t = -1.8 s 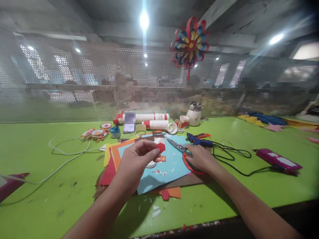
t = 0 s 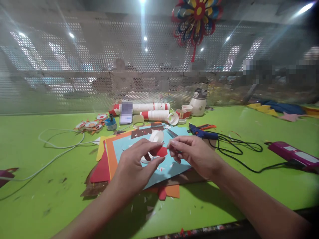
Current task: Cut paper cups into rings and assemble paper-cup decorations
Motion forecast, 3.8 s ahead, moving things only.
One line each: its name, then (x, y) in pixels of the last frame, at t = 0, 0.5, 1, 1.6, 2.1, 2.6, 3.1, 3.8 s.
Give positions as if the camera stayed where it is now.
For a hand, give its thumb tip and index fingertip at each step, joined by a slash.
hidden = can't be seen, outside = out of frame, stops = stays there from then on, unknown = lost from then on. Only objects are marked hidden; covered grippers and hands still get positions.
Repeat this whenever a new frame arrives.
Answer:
red paper hexagon: (162, 152) (164, 154) (170, 142) (167, 144) (170, 141) (149, 173) (146, 176) (146, 175)
round white paper cup base: (146, 158) (146, 158) (146, 158) (147, 144) (144, 155) (145, 178) (145, 176) (146, 175)
left hand: (164, 156)/(165, 147) (164, 158)/(165, 147) (145, 142)/(144, 141) (150, 151)/(150, 139) (143, 160)/(147, 146) (151, 189)/(147, 172) (150, 188)/(147, 173) (148, 185)/(149, 168)
right hand: (170, 143)/(169, 152) (166, 151)/(170, 158) (170, 141)/(175, 145) (169, 144)/(172, 147) (172, 140)/(175, 145) (151, 170)/(154, 177) (150, 167)/(151, 169) (148, 205)/(148, 176)

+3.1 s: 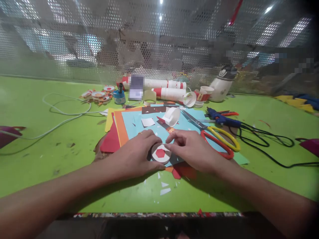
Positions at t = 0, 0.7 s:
right hand: (166, 145)/(167, 147) (164, 183)/(163, 154)

